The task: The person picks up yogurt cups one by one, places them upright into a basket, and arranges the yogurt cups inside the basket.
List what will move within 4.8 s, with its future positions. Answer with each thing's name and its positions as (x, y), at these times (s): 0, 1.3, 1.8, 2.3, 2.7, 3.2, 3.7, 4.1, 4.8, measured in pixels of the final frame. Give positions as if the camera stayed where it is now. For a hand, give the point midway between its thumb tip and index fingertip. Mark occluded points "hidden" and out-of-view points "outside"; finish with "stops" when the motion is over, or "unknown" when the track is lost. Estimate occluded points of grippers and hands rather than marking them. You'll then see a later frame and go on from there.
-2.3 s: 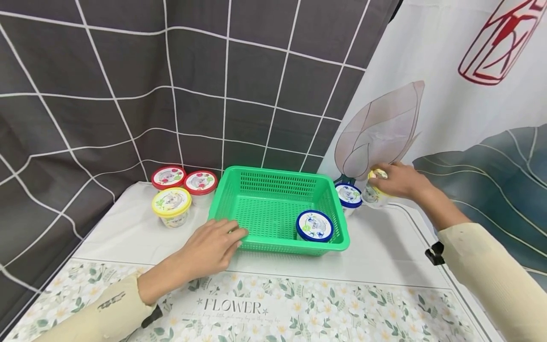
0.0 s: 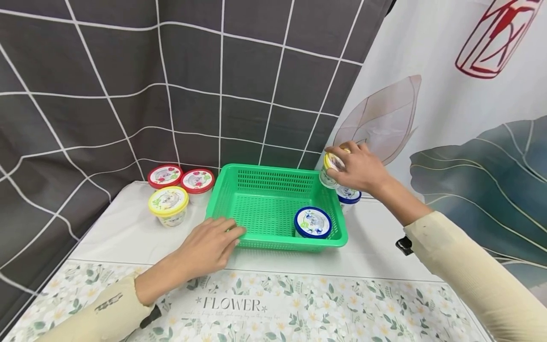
yellow-lidded yogurt cup: (332, 170) (311, 181) (307, 188) (307, 190) (305, 193) (304, 195) stops
right hand: (331, 158) (306, 175) (304, 180) (303, 183) (301, 186) (300, 188) stops

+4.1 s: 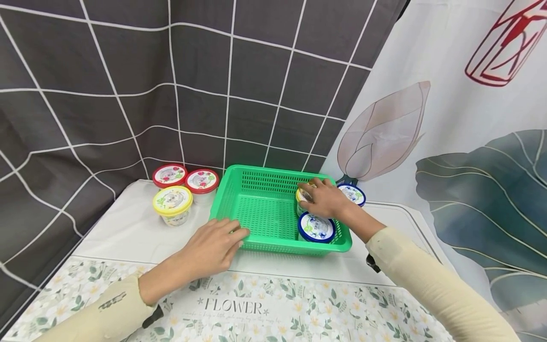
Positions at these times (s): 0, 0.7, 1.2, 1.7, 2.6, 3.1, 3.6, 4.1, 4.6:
right hand: (302, 193) (302, 194) (302, 194) (302, 193) (317, 187) (326, 185) (337, 185) (344, 187) (347, 193)

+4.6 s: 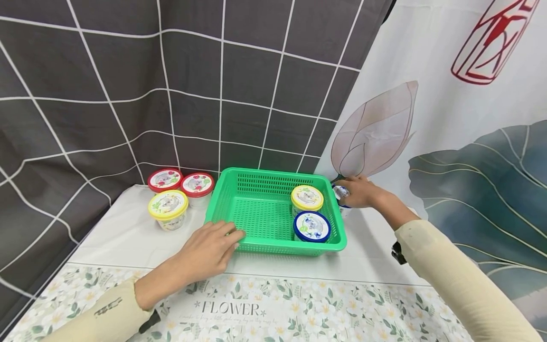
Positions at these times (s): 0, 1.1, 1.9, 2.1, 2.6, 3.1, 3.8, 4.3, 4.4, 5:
blue-lidded yogurt cup: (344, 199) (344, 199) (345, 200) (345, 199) (347, 200) (349, 202) (354, 201) (355, 196) (354, 194) (349, 184)
right hand: (341, 193) (339, 194) (339, 193) (339, 193) (339, 195) (343, 195) (350, 193) (352, 189) (352, 188) (347, 179)

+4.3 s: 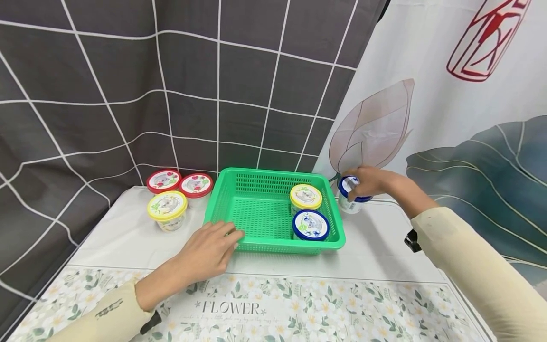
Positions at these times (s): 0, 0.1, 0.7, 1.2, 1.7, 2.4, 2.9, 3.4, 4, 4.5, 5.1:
blue-lidded yogurt cup: (353, 194) (352, 193) (347, 182) (344, 177) (336, 174) (325, 177) (315, 180) (308, 182) (299, 186) (291, 189) (284, 195)
right hand: (350, 187) (350, 187) (345, 178) (341, 171) (333, 167) (322, 173) (313, 176) (307, 179) (296, 184) (288, 190) (281, 195)

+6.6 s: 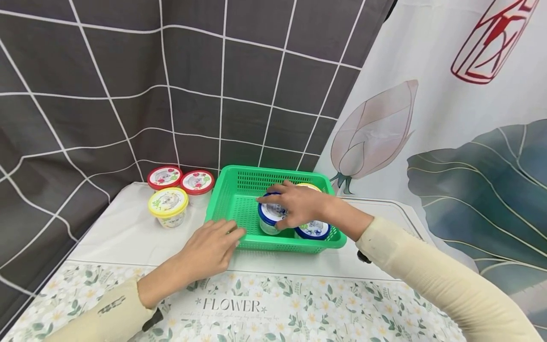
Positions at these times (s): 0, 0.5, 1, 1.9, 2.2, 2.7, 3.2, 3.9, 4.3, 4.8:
left hand: (244, 241) (244, 241) (244, 240) (247, 223) (235, 206) (207, 195) (197, 200) (195, 206) (191, 205) (187, 202)
right hand: (270, 214) (267, 222) (268, 222) (272, 215) (279, 203) (308, 208) (319, 237) (321, 248) stops

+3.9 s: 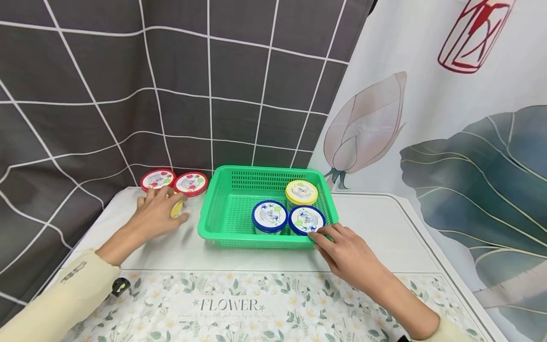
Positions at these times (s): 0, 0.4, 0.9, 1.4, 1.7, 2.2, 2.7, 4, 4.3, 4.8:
yellow-lidded yogurt cup: (167, 209) (167, 210) (167, 210) (165, 211) (164, 211) (162, 212) (162, 213) (167, 206) (168, 198) (172, 190)
left hand: (189, 208) (185, 207) (181, 204) (179, 206) (178, 206) (175, 210) (173, 211) (179, 209) (180, 202) (185, 193)

